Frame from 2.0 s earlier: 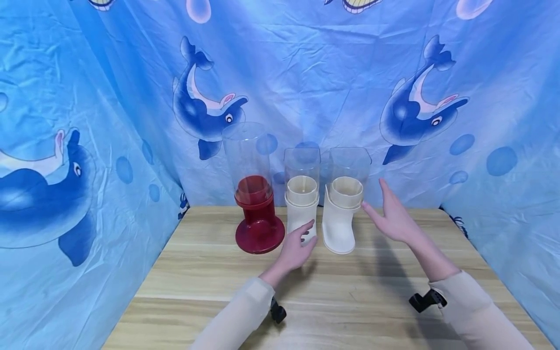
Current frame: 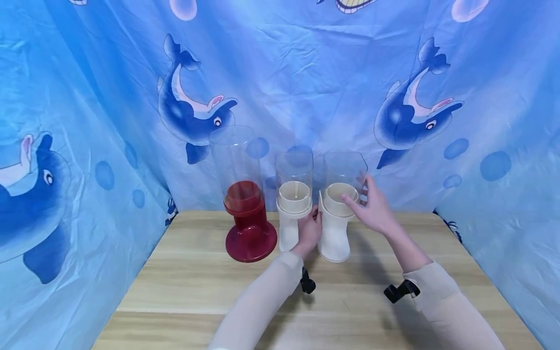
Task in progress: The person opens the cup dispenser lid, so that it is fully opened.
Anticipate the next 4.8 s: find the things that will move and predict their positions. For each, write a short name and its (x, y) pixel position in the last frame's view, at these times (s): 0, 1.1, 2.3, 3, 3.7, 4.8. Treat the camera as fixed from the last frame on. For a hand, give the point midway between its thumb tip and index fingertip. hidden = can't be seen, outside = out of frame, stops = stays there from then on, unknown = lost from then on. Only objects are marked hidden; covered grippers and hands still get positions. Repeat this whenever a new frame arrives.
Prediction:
white cup dispenser base: (337, 222) (344, 252) (319, 283) (320, 284) (318, 283) (317, 280)
clear plastic dispenser lid: (344, 182) (357, 206) (326, 239) (324, 240) (323, 238) (322, 235)
left hand: (316, 209) (322, 236) (295, 264) (296, 268) stops
right hand: (349, 182) (364, 208) (332, 237) (330, 246) (326, 256) (329, 265)

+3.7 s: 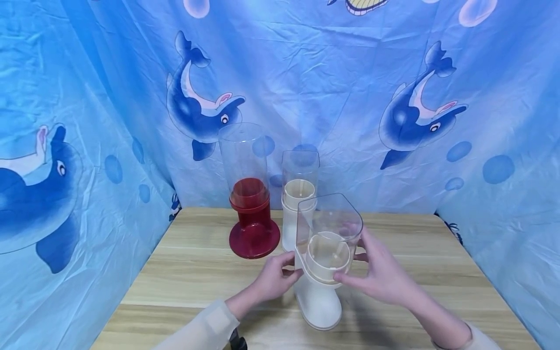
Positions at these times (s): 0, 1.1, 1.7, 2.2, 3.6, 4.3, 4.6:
right hand: (333, 252) (335, 261) (335, 262) (335, 256) (336, 258) (340, 243) (345, 239)

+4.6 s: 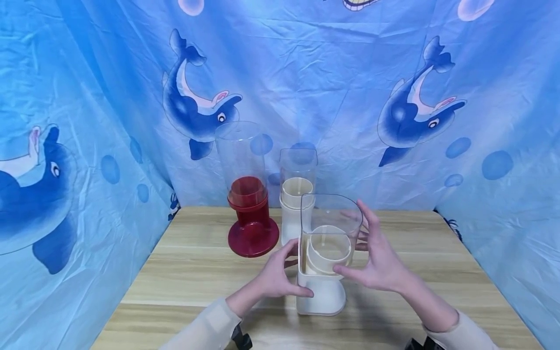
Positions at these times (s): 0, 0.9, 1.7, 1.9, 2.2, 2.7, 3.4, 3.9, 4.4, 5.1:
right hand: (342, 238) (345, 238) (340, 232) (334, 236) (328, 239) (328, 239) (329, 235) (327, 221) (327, 224) (327, 218)

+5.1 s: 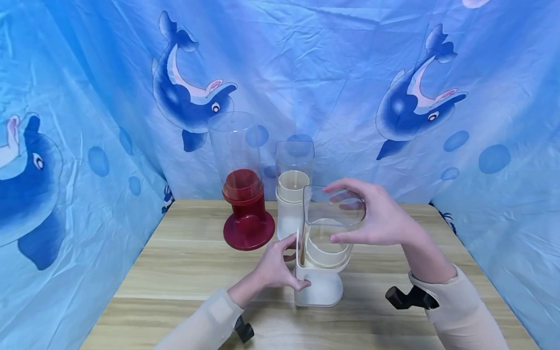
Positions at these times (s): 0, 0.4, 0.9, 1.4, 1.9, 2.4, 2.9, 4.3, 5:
right hand: (323, 214) (325, 213) (329, 210) (328, 236) (328, 235) (329, 233) (329, 228) (313, 215) (308, 212)

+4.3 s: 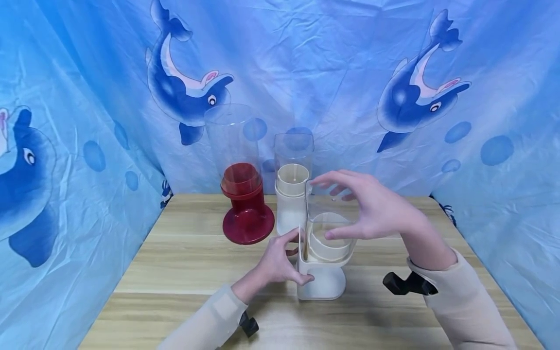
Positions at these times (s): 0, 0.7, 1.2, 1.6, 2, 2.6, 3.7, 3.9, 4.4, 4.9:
clear plastic dispenser lid: (336, 217) (339, 219) (339, 219) (338, 217) (340, 216) (339, 216) (345, 209) (348, 202) (356, 186) (362, 187)
left hand: (306, 263) (308, 265) (309, 263) (308, 262) (309, 259) (309, 259) (306, 254) (302, 256) (299, 251) (299, 247)
right hand: (314, 211) (309, 208) (314, 212) (307, 221) (314, 220) (312, 222) (317, 206) (322, 193) (337, 159) (347, 158)

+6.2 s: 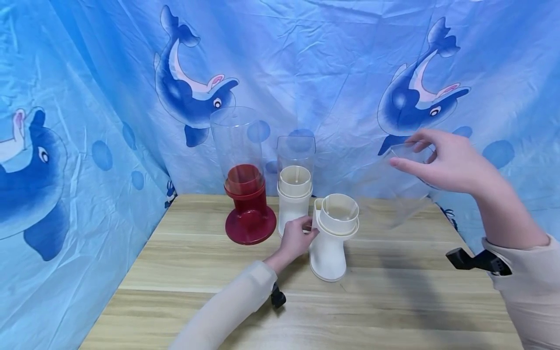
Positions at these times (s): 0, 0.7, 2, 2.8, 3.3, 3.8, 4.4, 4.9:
white cup dispenser base: (333, 235) (336, 227) (337, 216) (336, 213) (336, 210) stops
clear plastic dispenser lid: (396, 186) (405, 201) (383, 222) (380, 224) stops
left hand: (314, 227) (316, 220) (317, 210) (317, 205) (317, 204) (315, 202) (293, 208) (272, 201)
right hand: (396, 151) (402, 173) (377, 198) (372, 201) (371, 201) (374, 194) (371, 207) (371, 207)

